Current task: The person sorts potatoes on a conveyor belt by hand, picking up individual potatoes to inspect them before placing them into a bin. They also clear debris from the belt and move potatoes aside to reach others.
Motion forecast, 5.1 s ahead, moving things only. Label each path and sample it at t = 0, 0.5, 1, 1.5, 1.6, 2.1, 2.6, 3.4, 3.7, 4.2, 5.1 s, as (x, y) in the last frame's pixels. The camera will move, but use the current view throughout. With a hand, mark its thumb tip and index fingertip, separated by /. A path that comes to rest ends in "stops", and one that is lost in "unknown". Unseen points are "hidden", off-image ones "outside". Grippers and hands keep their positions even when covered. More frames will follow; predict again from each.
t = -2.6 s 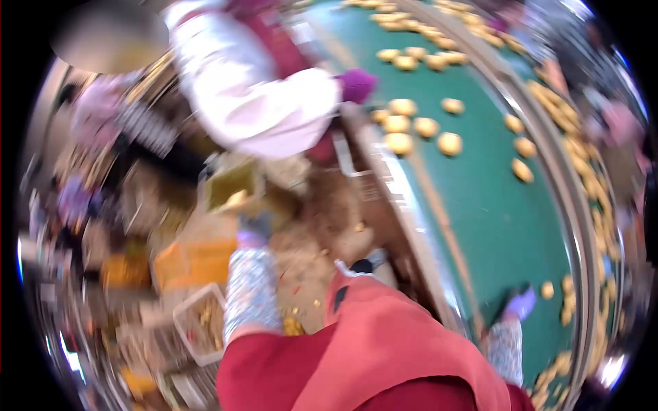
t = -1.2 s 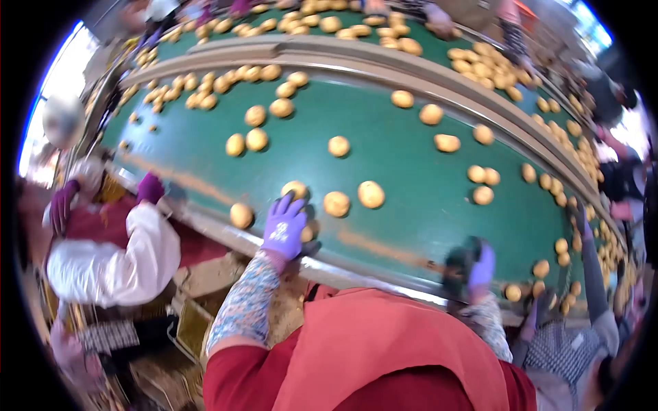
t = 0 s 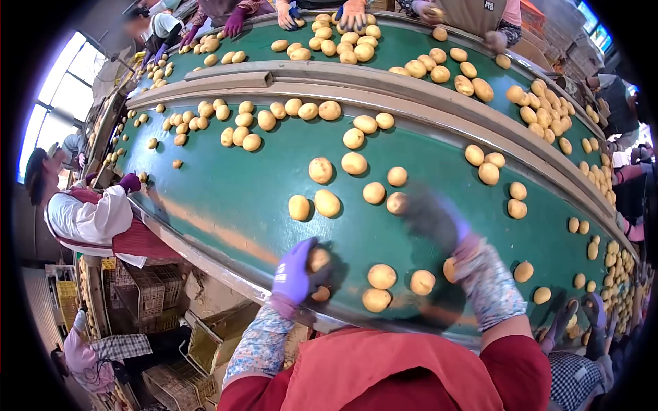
oval yellow potato: (266, 120) (266, 120) (266, 120) (251, 129) (249, 119) (259, 186) (201, 238) hidden hidden hidden hidden
tan potato: (329, 110) (329, 110) (345, 131) hidden hidden hidden hidden hidden hidden hidden hidden
left hand: (332, 269)/(315, 241) (308, 236)/(305, 212) (240, 224)/(240, 207) (213, 210)/(212, 195) (209, 209)/(209, 196) (213, 208)/(214, 190) (192, 235)/(195, 216) (189, 240)/(196, 230) (163, 199)/(166, 189) (149, 189)/(150, 180) (140, 191)/(142, 180)
right hand: (423, 196)/(410, 194) (355, 138)/(354, 132) (325, 108)/(331, 105) (252, 139)/(248, 120) (249, 124)/(256, 106) (268, 193)/(268, 175) (227, 234)/(235, 220) (210, 195)/(216, 182) (205, 131)/(214, 116) (195, 132)/(200, 125) (170, 164)/(172, 156)

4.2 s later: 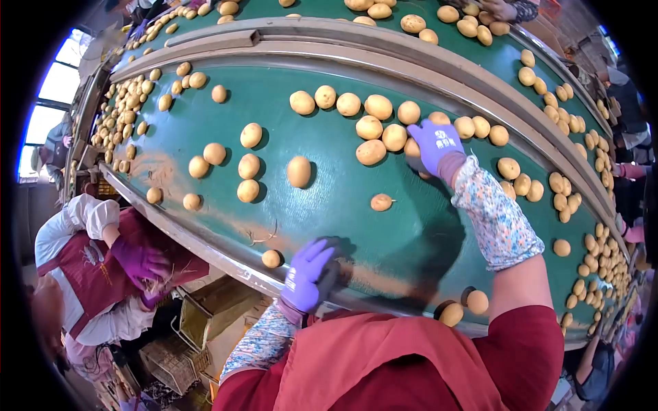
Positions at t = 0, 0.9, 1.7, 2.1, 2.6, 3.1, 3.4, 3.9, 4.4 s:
small brownish potato: (381, 202) (368, 197) (188, 259) (188, 277) hidden hidden hidden hidden hidden
small yellow potato: (271, 259) hidden (173, 250) (179, 268) (200, 238) hidden hidden hidden hidden
pinkish blemished potato: hidden (198, 109) (198, 109) (198, 109) (198, 109) (198, 109) (198, 109) (198, 109) (192, 175)
oval yellow potato: (248, 190) (248, 190) (230, 208) (219, 201) (254, 193) (243, 187) (186, 159) (170, 174) hidden
left hand: (334, 266)/(338, 249) (301, 269)/(308, 248) (178, 259)/(182, 236) (184, 269)/(183, 261) (203, 234)/(200, 234) (136, 216)/(136, 210) (166, 197)/(160, 182) (168, 205)/(168, 189) (139, 177)/(135, 166)
right hand: (415, 149)/(414, 133) (362, 204)/(368, 189) (238, 236)/(236, 208) (218, 216)/(214, 192) (257, 213)/(263, 190) (231, 217)/(238, 202) (231, 164)/(239, 150) (176, 190)/(174, 175) (184, 106)/(187, 92)

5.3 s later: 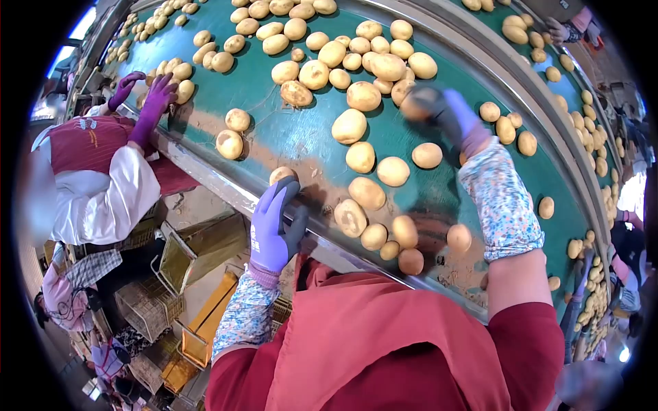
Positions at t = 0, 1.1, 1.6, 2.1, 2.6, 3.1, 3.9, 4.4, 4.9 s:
large yellow potato: hidden hidden (318, 39) outside hidden hidden hidden hidden hidden
left hand: (309, 215)/(304, 188) (381, 46)/(381, 32) (363, 101)/(364, 83) outside (268, 82)/(287, 73) (272, 14)/outside (199, 15)/(209, 10) (145, 89)/(152, 73) (123, 75)/(118, 71)
right hand: (418, 110)/(416, 98) (405, 52)/(408, 31) (348, 25)/(349, 18) (294, 73)/(284, 52) (336, 55)/(349, 37) (276, 36)/(287, 28) (241, 13)/(253, 2) (181, 68)/(187, 51) (145, 79)/(154, 69)

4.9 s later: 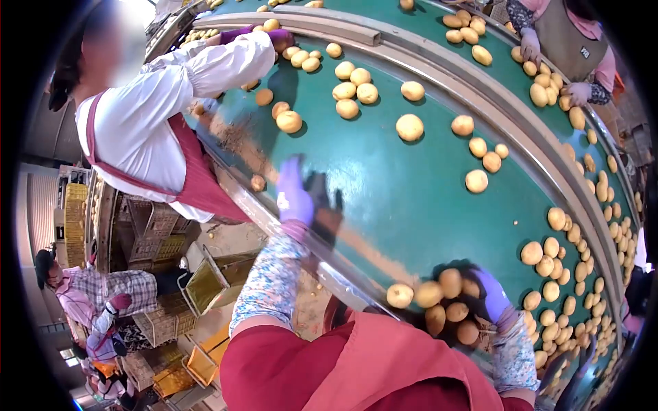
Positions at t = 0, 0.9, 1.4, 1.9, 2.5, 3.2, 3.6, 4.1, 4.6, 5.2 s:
large round potato: (409, 127) (437, 43) hidden hidden hidden hidden hidden hidden hidden hidden
large round potato: (289, 121) (289, 121) (425, 43) hidden hidden hidden hidden hidden hidden hidden
small damaged potato: hidden hidden hidden (260, 177) (267, 184) (225, 167) (183, 167) (155, 218) hidden hidden
round yellow potato: hidden (432, 179) (432, 179) (415, 164) hidden hidden hidden hidden hidden hidden
left hand: (320, 177)/(303, 157) (399, 95)/(402, 79) (398, 64)/(397, 47) (260, 150)/(263, 143) (264, 189)/(274, 178) (217, 156)/(236, 158) (185, 165)/(188, 172) (150, 212)/(150, 214) (144, 162)/(149, 161) (185, 146)/(192, 130)
right hand: (466, 290)/(468, 266) (439, 227)/(449, 209) (482, 200)/(503, 193) (418, 170)/(423, 159) (344, 308)/(336, 303) (330, 272)/(327, 263) (351, 211)/(359, 203) (250, 154)/(258, 140) (315, 163)/(328, 163) (206, 156)/(212, 147)

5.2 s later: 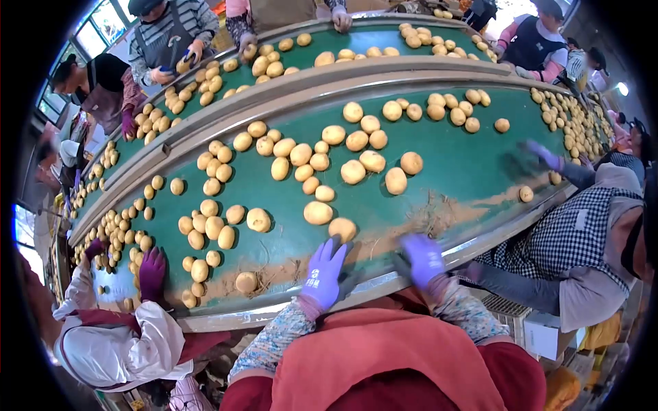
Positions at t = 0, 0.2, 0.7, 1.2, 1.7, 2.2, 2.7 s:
large oval potato: (318, 213) (318, 213) (318, 213) (256, 269) (233, 237) (163, 138) hidden
large yellow potato: hidden hidden (193, 268) (193, 268) (193, 268) (193, 268) (164, 169)
left hand: (354, 275)/(348, 246) (335, 275)/(327, 246) (217, 278)/(210, 260) (204, 281)/(193, 266) (184, 289)/(167, 275) (154, 283)/(146, 275) (145, 294)/(138, 286)
right hand: (401, 255)/(400, 239) (358, 253)/(356, 236) (337, 185)/(331, 170) (279, 265)/(261, 260) (248, 250)/(241, 226) (188, 201)/(189, 195) (150, 189)/(152, 188)

